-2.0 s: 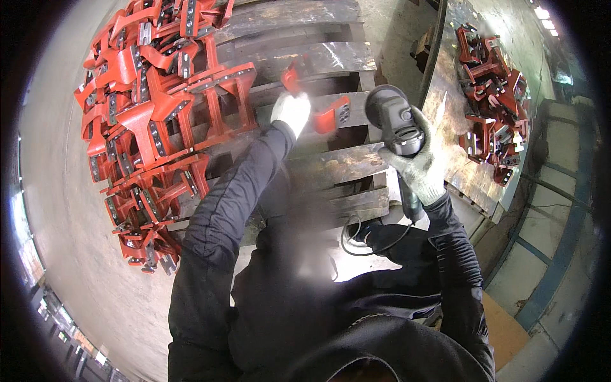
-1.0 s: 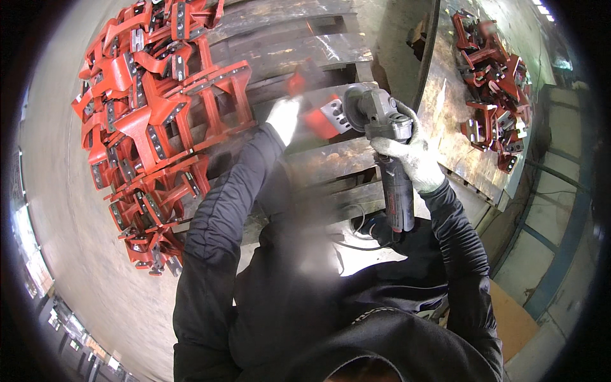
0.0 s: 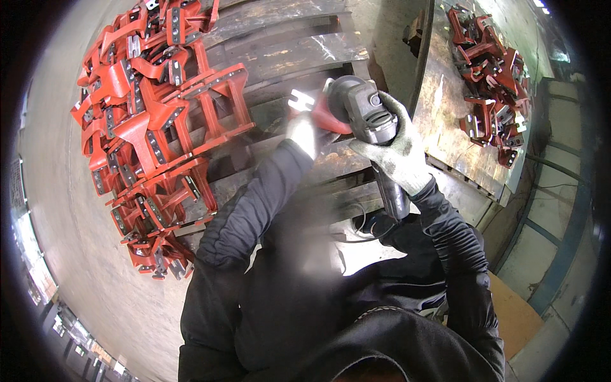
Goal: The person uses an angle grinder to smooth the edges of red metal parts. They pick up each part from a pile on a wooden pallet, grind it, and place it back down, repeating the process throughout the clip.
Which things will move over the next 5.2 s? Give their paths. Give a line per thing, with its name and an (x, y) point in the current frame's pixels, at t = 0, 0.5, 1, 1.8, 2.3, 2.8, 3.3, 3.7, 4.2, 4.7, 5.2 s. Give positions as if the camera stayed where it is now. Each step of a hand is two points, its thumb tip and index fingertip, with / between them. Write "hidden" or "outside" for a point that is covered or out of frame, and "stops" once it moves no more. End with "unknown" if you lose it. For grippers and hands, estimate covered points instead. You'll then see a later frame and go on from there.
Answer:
black angle grinder: (378, 138) (381, 142) (379, 140) (389, 124) (364, 110) (365, 121) (367, 159) (347, 139) (364, 124) (356, 132) (353, 136)
red metal bracket: (320, 110) (308, 103) (300, 103) (313, 84) (314, 89) (312, 88) (313, 88) (311, 88) (312, 88) (313, 88) (322, 86)
left hand: (313, 98)/(329, 103) (294, 99)/(309, 95) (284, 93)/(305, 89) (309, 94)/(290, 78) (309, 101)/(293, 82) (308, 100)/(288, 81) (307, 100)/(285, 81) (307, 100)/(284, 79) (306, 100)/(285, 80) (306, 101)/(290, 82) (313, 97)/(296, 76)
right hand: (356, 149)/(383, 95) (360, 152)/(385, 105) (365, 162)/(381, 109) (368, 121)/(389, 89) (332, 87)/(333, 62) (336, 87)/(348, 70) (357, 134)/(351, 125) (335, 145)/(354, 110) (346, 130)/(367, 97) (319, 107)/(334, 75) (344, 150)/(354, 113)

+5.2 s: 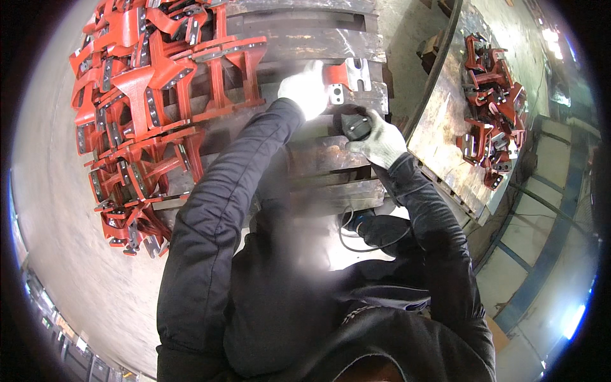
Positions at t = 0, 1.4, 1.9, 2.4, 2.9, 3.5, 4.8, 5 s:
black angle grinder: (360, 132) (370, 126) (372, 130) (407, 120) (480, 198) (482, 215) (431, 183) (434, 177)
left hand: (328, 86)/(314, 62) (328, 87)/(315, 63) (327, 88)/(315, 64) (325, 87)/(312, 64) (342, 80)/(336, 60) (572, 112)/(573, 82) (154, 98)/(160, 84) (126, 96)/(131, 92)
right hand: (350, 144)/(364, 110) (348, 93)/(364, 66) (343, 107)/(365, 74) (395, 118)/(419, 95) (505, 188)/(496, 180) (516, 211)/(512, 198) (463, 142)/(454, 144) (459, 145)/(452, 143)

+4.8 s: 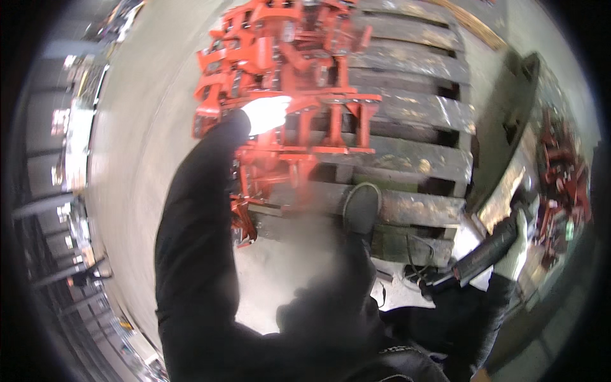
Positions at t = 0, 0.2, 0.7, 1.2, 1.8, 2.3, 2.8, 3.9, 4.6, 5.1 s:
black angle grinder: (489, 248) (492, 243) (489, 234) (479, 205) (481, 200) (475, 197) (475, 199) (476, 179) (483, 217) (502, 228)
red metal bracket: (266, 108) (266, 108) (392, 118) (421, 145) (421, 146) (427, 145) (427, 146) (432, 147) (442, 142) (437, 135)
left hand: (276, 121)/(283, 111) (254, 111)/(258, 109) (393, 137)/(385, 111) (416, 158)/(410, 135) (413, 156)/(412, 136) (415, 155)/(418, 134) (416, 155)/(417, 135) (428, 164)/(422, 142) (421, 151)/(421, 137) (422, 141)/(419, 129)
right hand: (522, 213)/(514, 215) (517, 216)/(513, 213) (503, 209)/(507, 202) (476, 187)/(486, 169) (474, 173)/(476, 167) (458, 186)/(477, 154) (457, 183)/(479, 152) (466, 166)/(476, 138) (484, 184)/(475, 186) (521, 206)/(513, 202)

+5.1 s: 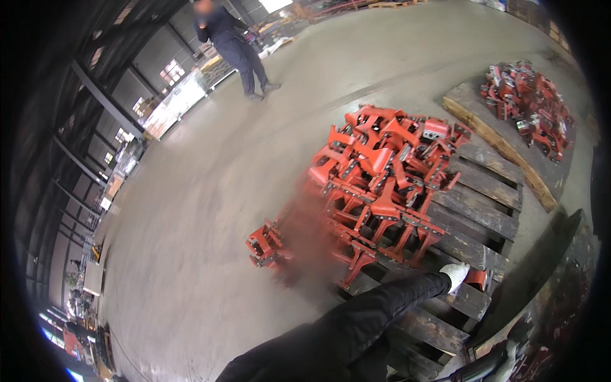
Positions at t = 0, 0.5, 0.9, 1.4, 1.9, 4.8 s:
black angle grinder: (492, 357) (505, 356) (510, 361) (511, 360) (502, 360) hidden
red metal bracket: (475, 277) (482, 263) (474, 258) (429, 233) (414, 226) (405, 223)
left hand: (462, 278)/(464, 268) (465, 261)/(467, 253) (455, 255)/(460, 244) (400, 235)/(402, 224) (395, 233)/(395, 220) (384, 231)/(383, 220)
right hand: (515, 340)/(510, 339) (538, 339)/(535, 335) (543, 353)/(547, 341) (536, 355)/(540, 341) (533, 360)/(537, 346) unknown

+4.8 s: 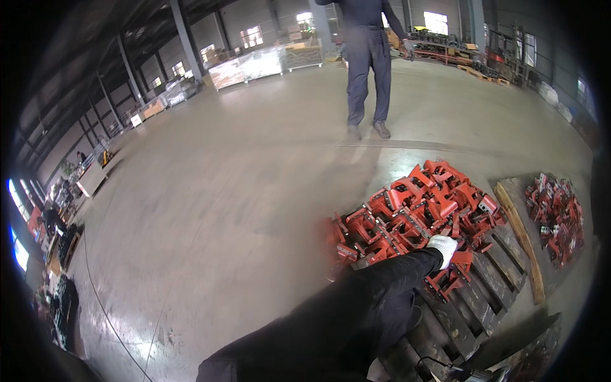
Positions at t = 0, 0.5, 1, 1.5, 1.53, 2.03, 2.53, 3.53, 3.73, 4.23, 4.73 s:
black angle grinder: hidden hidden hidden (471, 380) (469, 377) (470, 381) outside hidden hidden hidden outside
red metal bracket: (460, 258) (459, 258) (456, 257) (459, 259) (457, 254) (462, 262) (484, 274) (495, 268) (490, 260) (494, 261) (485, 276)
left hand: (444, 258)/(446, 251) (444, 260)/(447, 250) (443, 260)/(447, 250) (445, 259)/(445, 251) (443, 257)/(443, 249) (448, 265)/(451, 254) (469, 277)/(470, 266) (476, 272)/(477, 264) (473, 263)/(472, 255) (472, 264)/(473, 256) (468, 272)/(468, 268)

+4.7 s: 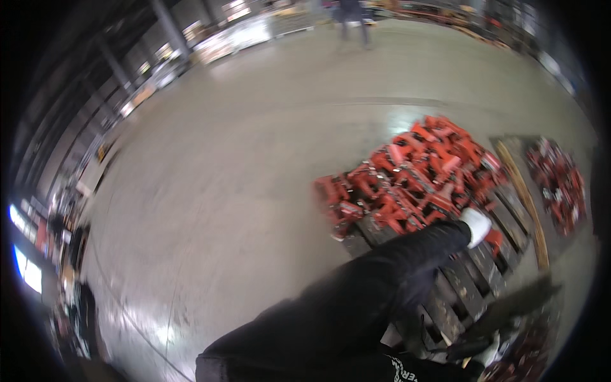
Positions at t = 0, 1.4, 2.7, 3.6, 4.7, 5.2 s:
black angle grinder: (473, 348) (474, 352) (481, 303) (478, 284) (477, 289) (477, 312)
red metal bracket: (492, 236) (475, 269) (464, 278) (464, 288) (466, 282) (464, 278)
left hand: (475, 230)/(475, 227) (475, 261)/(476, 262) (461, 269)/(464, 272) (464, 276)/(466, 284) (464, 274)/(469, 280) (464, 268)/(465, 274)
right hand: (494, 327)/(491, 323) (494, 340)/(496, 350) (477, 295)/(494, 296) (466, 300)/(483, 289) (463, 303)/(482, 293) (467, 312)/(487, 309)

